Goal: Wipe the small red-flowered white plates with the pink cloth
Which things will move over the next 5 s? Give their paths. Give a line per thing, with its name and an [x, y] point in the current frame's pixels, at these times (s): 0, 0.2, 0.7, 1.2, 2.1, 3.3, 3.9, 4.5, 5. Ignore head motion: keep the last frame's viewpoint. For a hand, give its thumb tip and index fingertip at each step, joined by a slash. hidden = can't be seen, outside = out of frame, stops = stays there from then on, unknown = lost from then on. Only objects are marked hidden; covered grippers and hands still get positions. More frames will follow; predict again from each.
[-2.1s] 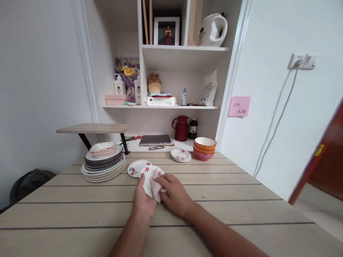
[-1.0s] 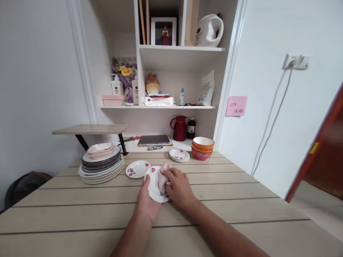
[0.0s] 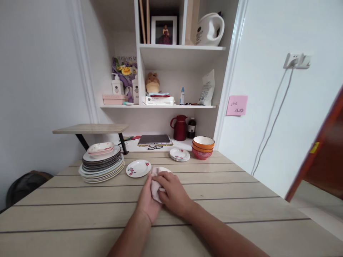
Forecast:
small white plate with red flowers: [162, 184] [166, 187] [159, 183] [151, 182] [155, 182] [173, 176] [173, 175] [169, 179] [171, 178]
pink cloth: [156, 185] [164, 176] [155, 185] [156, 184] [172, 171] [185, 165] [194, 160] [172, 170] [160, 180]
left hand: [154, 173]/[162, 170] [160, 174]/[168, 172] [154, 174]/[162, 170] [147, 174]/[154, 169] [152, 175]/[157, 171] [157, 190]/[167, 168] [178, 186]/[178, 183] [177, 184]/[175, 176] [176, 188]/[170, 174]
right hand: [163, 192]/[152, 179] [168, 183]/[160, 172] [163, 192]/[151, 179] [164, 191]/[153, 180] [171, 174]/[169, 168] [180, 173]/[181, 166] [190, 160]/[190, 156] [171, 175]/[170, 161] [161, 189]/[152, 175]

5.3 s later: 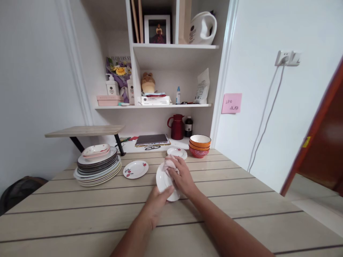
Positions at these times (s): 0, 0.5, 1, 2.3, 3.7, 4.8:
small white plate with red flowers: [169, 181] [159, 174] [148, 174] [174, 181] [148, 172] [165, 174]
pink cloth: [170, 166] [184, 158] [156, 180] [157, 181] [172, 171] [180, 187]
left hand: [175, 187]/[174, 179] [164, 178]/[159, 169] [150, 174]/[153, 168] [172, 187]/[168, 174] [153, 173]/[149, 166] [162, 183]/[150, 165]
right hand: [169, 170]/[165, 161] [181, 161]/[183, 151] [160, 187]/[151, 174] [158, 193]/[148, 186] [170, 171]/[168, 168] [172, 176]/[169, 165]

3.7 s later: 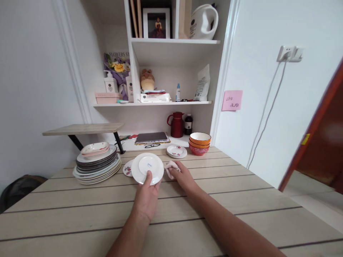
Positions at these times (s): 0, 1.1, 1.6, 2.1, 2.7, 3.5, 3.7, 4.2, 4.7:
small white plate with red flowers: [147, 169] [165, 172] [163, 172] [155, 178] [156, 178] [171, 166] [169, 170] [163, 172] [165, 172]
pink cloth: [171, 168] [179, 184] [177, 186] [187, 165] [162, 175] [171, 166] [166, 170] [169, 175] [159, 172]
left hand: [152, 171]/[148, 163] [162, 180]/[149, 162] [160, 178]/[160, 174] [157, 183]/[154, 180] [160, 186]/[158, 181] [150, 177]/[143, 169] [165, 178]/[161, 166] [170, 187]/[174, 179] [167, 183]/[170, 175]
right hand: [169, 168]/[168, 165] [171, 173]/[169, 163] [170, 173]/[169, 162] [192, 152]/[188, 151] [180, 155]/[180, 150] [176, 163]/[171, 162] [174, 164]/[167, 166] [173, 163]/[162, 169] [176, 163]/[162, 166]

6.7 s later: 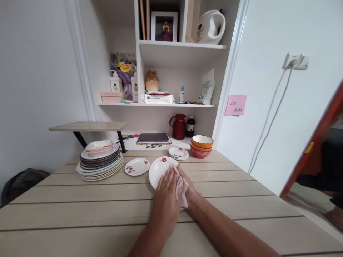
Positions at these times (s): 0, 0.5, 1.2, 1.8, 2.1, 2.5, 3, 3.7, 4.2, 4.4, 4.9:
pink cloth: [180, 187] [167, 176] [164, 173] [168, 173] [168, 174] stops
left hand: [176, 188]/[178, 173] [166, 183]/[162, 169] [162, 179]/[157, 165] [162, 183]/[167, 173] [162, 183]/[166, 174] [162, 184]/[166, 174] stops
right hand: [177, 165]/[166, 170] [178, 165]/[166, 167] [179, 163]/[167, 164] [180, 161]/[168, 163] [179, 162]/[166, 165] [178, 163]/[165, 167] stops

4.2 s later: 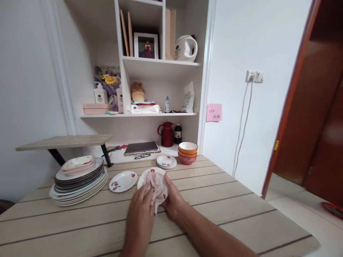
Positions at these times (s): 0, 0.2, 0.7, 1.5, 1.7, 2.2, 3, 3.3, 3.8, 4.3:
small white plate with red flowers: [153, 186] [154, 186] [153, 187] [149, 192] [149, 191] [148, 194] [150, 192] [152, 188] [153, 186] [146, 193]
pink cloth: [156, 189] [156, 189] [155, 190] [157, 189] [156, 188] [155, 187] [149, 185] [151, 185] [159, 188] [155, 188]
left hand: [148, 200]/[154, 190] [148, 201]/[154, 190] [148, 201]/[154, 190] [151, 199]/[156, 189] [150, 200]/[156, 189] [148, 198]/[153, 188] [144, 195]/[147, 186] [145, 198]/[149, 188] [151, 200]/[157, 189] [150, 197]/[155, 188]
right hand: [164, 174]/[153, 181] [164, 175]/[153, 181] [165, 174]/[152, 181] [161, 175]/[148, 183] [161, 175]/[148, 184] [160, 176]/[146, 184] [162, 175]/[148, 183] [165, 174]/[151, 180] [167, 173]/[152, 179] [160, 175]/[145, 186]

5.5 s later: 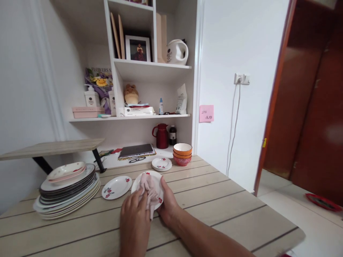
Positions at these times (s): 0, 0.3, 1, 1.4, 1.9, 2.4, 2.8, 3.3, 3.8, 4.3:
small white plate with red flowers: [147, 191] [147, 190] [143, 194] [142, 200] [145, 194] [144, 194] [139, 201] [144, 195] [146, 189] [142, 199]
pink cloth: [150, 191] [151, 191] [152, 193] [146, 189] [144, 189] [155, 195] [148, 190] [140, 188] [154, 193] [140, 188]
left hand: [143, 203]/[148, 193] [143, 203]/[148, 193] [145, 203]/[151, 193] [141, 200]/[145, 190] [139, 202]/[143, 192] [149, 205]/[155, 194] [142, 201]/[147, 191] [135, 200]/[139, 189] [148, 203]/[153, 192] [136, 199]/[139, 189]
right hand: [162, 177]/[146, 184] [162, 177]/[146, 185] [157, 179]/[143, 188] [155, 180]/[140, 190] [158, 178]/[145, 185] [159, 177]/[145, 187] [154, 179]/[138, 190] [158, 179]/[143, 186] [163, 175]/[145, 184] [155, 180]/[139, 190]

